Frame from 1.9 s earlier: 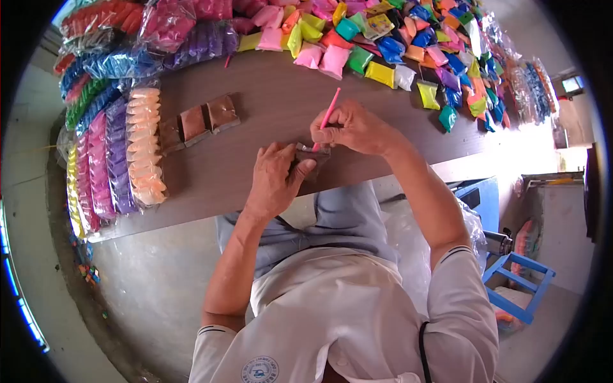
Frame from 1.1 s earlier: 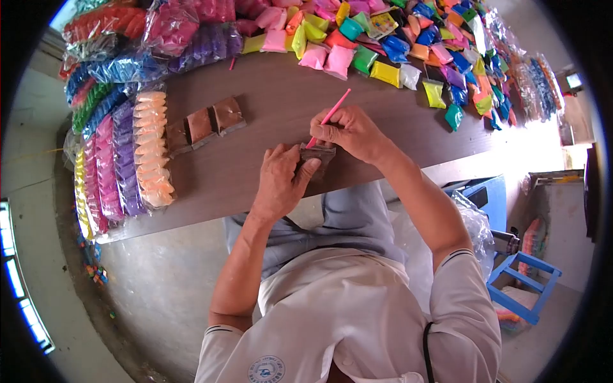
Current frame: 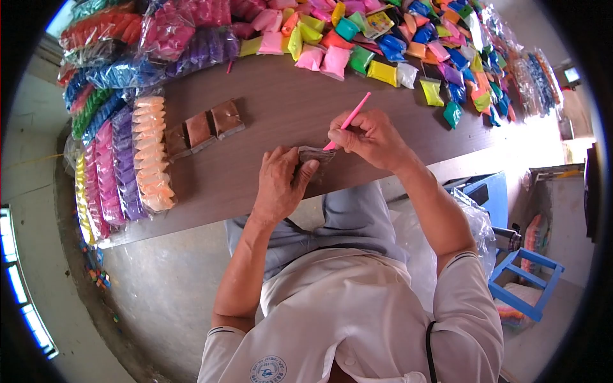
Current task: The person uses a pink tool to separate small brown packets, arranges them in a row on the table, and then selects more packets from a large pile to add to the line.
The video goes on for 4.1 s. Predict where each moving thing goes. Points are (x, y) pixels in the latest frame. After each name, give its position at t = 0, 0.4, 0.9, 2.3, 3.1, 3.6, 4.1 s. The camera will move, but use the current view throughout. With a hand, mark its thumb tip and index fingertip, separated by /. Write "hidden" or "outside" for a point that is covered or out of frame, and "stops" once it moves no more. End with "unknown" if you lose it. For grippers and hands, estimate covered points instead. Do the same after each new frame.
pink plastic tool: (348, 121) (350, 127) (340, 135) (362, 138) (356, 138) stops
left hand: (317, 162)/(300, 168) (318, 162)/(304, 166) (321, 164)/(305, 165) (319, 164)/(311, 160) stops
right hand: (331, 136)/(330, 136) (335, 139)/(338, 141) (332, 148)/(334, 142) (347, 153)/(346, 152) (341, 149)/(342, 148) stops

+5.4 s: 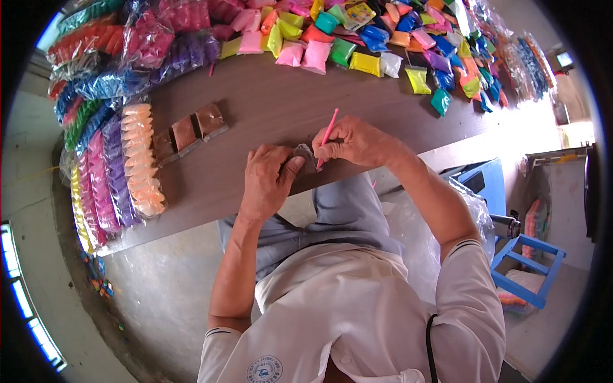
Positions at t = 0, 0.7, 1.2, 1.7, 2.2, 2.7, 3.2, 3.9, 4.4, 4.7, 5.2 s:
pink plastic tool: (327, 137) (328, 141) (332, 137) (340, 129) (334, 134) (334, 133) (331, 128) (331, 134) (333, 138) (322, 134) (322, 134)
right hand: (316, 159)/(320, 161) (318, 156)/(320, 156) (323, 160)/(325, 163) (323, 142)/(322, 147) (315, 147)/(319, 146) (314, 146)/(319, 150) (312, 138)/(312, 141) (312, 147)/(313, 149) (312, 141)/(316, 149) (304, 132)/(308, 138) (303, 138)/(305, 139)

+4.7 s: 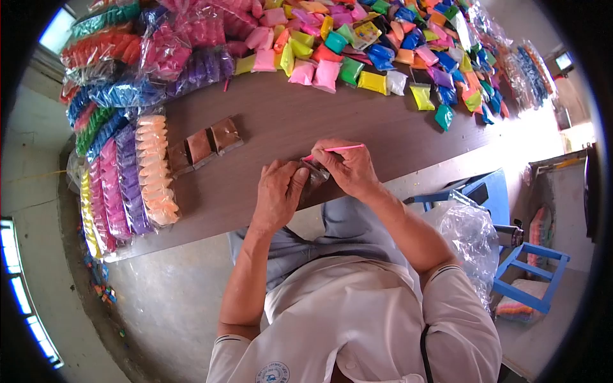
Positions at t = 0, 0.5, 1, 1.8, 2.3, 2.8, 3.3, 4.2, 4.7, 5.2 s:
pink plastic tool: (333, 150) (334, 150) (337, 144) (336, 147) (335, 149) (336, 144) (343, 134) (376, 159) (383, 143) (358, 157)
right hand: (317, 149)/(320, 154) (316, 154)/(318, 155) (324, 154)/(325, 159) (325, 158)/(328, 160) (323, 166)/(329, 170) (323, 155)/(324, 163) (339, 148)/(328, 146) (372, 171)/(368, 170) (360, 156)/(363, 169) (336, 174)/(337, 167)

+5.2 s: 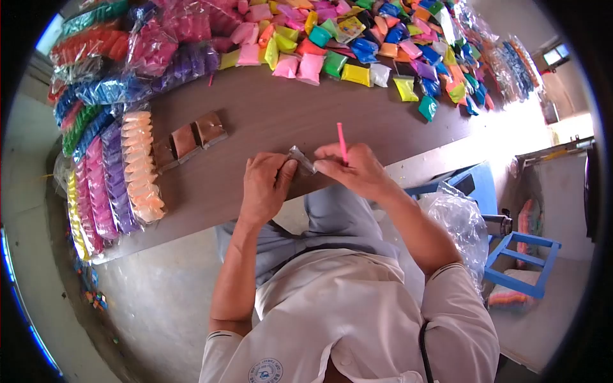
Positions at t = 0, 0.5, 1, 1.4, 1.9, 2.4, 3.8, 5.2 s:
pink plastic tool: (343, 146) (389, 140) (398, 128) (372, 104) stops
small brown packet: (300, 163) (301, 164) (300, 161) (299, 161) (295, 155) (296, 149) (231, 120) (236, 120)
right hand: (321, 163)/(321, 157) (362, 145)/(365, 160) (398, 138)/(405, 141) (312, 157)/(315, 153) (306, 158)/(306, 161) (305, 147)/(300, 140) (239, 133)/(232, 115) (391, 7)/(392, 8)

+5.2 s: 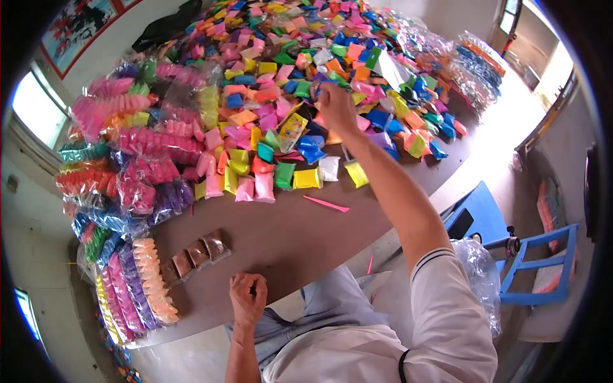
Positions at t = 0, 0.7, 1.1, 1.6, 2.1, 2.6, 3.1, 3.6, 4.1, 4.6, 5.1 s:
small brown packet: hidden (311, 144) (258, 269) (259, 273) (264, 271) (256, 243) (257, 259) (249, 277) (232, 274) (239, 245) (232, 231)
left hand: (261, 281)/(262, 282) (261, 274)/(262, 276) (255, 278)/(259, 272) (256, 281)/(258, 283) (257, 281)/(261, 281) (256, 278)/(262, 284) (251, 278)/(258, 282) (231, 279)/(250, 281) (216, 279)/(237, 280) (238, 280)/(247, 287) (261, 287)/(261, 289)
right hand: (318, 94)/(321, 92) (322, 152)/(320, 154) (270, 273)/(271, 269) (249, 272)/(250, 271) (256, 271)/(258, 273) (257, 240)/(257, 245) (261, 256)/(261, 255) (265, 272)/(255, 258) (309, 259)/(309, 254) (235, 251)/(237, 247) (233, 228)/(230, 210)

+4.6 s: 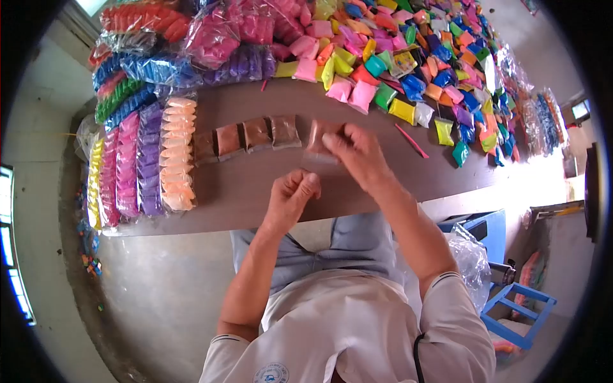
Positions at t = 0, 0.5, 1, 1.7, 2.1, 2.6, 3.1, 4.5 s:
small brown packet: (324, 139) (311, 124) (305, 127) hidden hidden (308, 124) stops
left hand: (314, 176)/(316, 190) (336, 194)/(328, 197) (339, 194)/(332, 197) (338, 197)/(331, 198) (341, 197)/(333, 199) (344, 191)/(336, 198) (345, 178)/(338, 191) (338, 185)/(337, 187)
right hand: (324, 142)/(322, 141) (318, 120)/(323, 100) (306, 131)/(302, 116) (288, 145)/(287, 111) (291, 142)/(288, 120) (350, 151)/(353, 148) (506, 123)/(508, 118) (347, 182)/(338, 174)

